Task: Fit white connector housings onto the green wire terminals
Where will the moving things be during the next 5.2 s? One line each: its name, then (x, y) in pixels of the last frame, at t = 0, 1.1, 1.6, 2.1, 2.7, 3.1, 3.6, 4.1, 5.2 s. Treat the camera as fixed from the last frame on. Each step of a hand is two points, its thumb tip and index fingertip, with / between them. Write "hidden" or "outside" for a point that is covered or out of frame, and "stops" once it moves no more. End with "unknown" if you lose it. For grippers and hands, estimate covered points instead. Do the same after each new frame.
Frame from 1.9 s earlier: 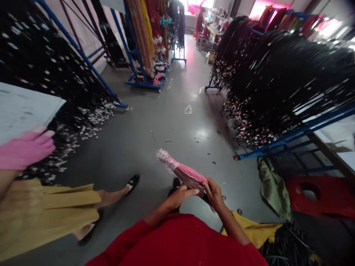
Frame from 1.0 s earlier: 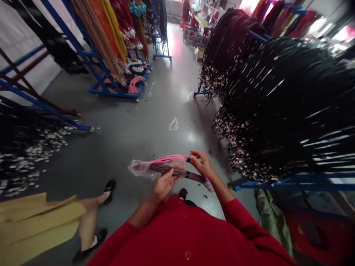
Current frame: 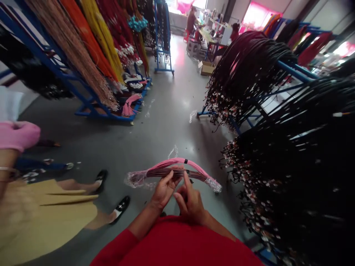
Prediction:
bundle of pink and brown cords: (174, 168) (177, 96) (184, 81) (185, 67) (175, 54) (180, 49) (189, 39) (195, 35) (197, 27)
left hand: (173, 171)/(177, 165) (176, 93)/(177, 95) (184, 78)/(184, 79) (189, 65)/(189, 67) (179, 50)/(179, 55) (182, 45)/(182, 49) (191, 37)/(191, 40) (196, 32)/(195, 34) (196, 24)/(197, 25)
right hand: (176, 193)/(184, 171) (178, 110)/(178, 100) (185, 91)/(185, 83) (189, 79)/(189, 71) (180, 63)/(179, 59) (186, 52)/(186, 52) (192, 40)/(190, 43) (198, 36)/(199, 38) (199, 29)/(198, 32)

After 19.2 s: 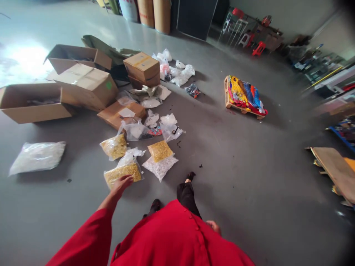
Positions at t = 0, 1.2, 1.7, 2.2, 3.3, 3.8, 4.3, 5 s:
tied clear bag of dark parts with green sticker: (167, 78) (167, 78) (167, 78) (167, 78) (167, 78) (173, 70) (177, 58) (180, 51)
left hand: (126, 180)/(127, 183) (185, 110)/(184, 115) unknown

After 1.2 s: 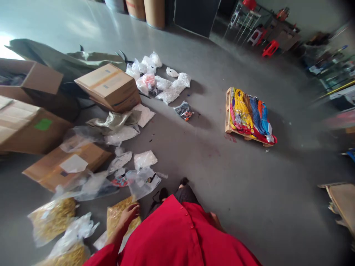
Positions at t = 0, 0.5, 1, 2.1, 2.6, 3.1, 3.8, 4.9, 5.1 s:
tied clear bag of dark parts with green sticker: (153, 92) (153, 92) (153, 92) (153, 92) (157, 86) (160, 75) (162, 66) (163, 74) (162, 69)
right hand: (203, 210)/(204, 210) (212, 149)/(212, 150) (190, 113)/(191, 115) (157, 85)/(156, 85) (156, 82)/(158, 85) (163, 70)/(163, 72) (163, 57)/(163, 59) (164, 66)/(166, 69) (166, 62)/(167, 68)

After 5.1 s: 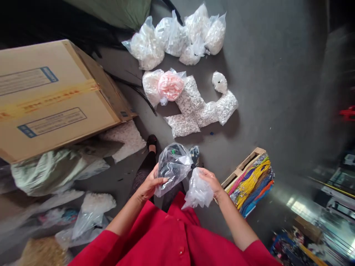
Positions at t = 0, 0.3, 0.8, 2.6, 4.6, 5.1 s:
tied clear bag of dark parts with green sticker: (182, 171) (181, 171) (177, 163) (138, 169) hidden hidden
loose clear plastic bag: (47, 205) (47, 205) (47, 205) (47, 205) outside hidden
left hand: (167, 178)/(166, 161) (165, 178)/(165, 155) (157, 170)/(156, 164) (165, 221)/(163, 218) outside unknown
right hand: (198, 175)/(195, 170) (202, 174)/(198, 169) (187, 167)/(187, 163) (182, 195)/(180, 189) outside outside

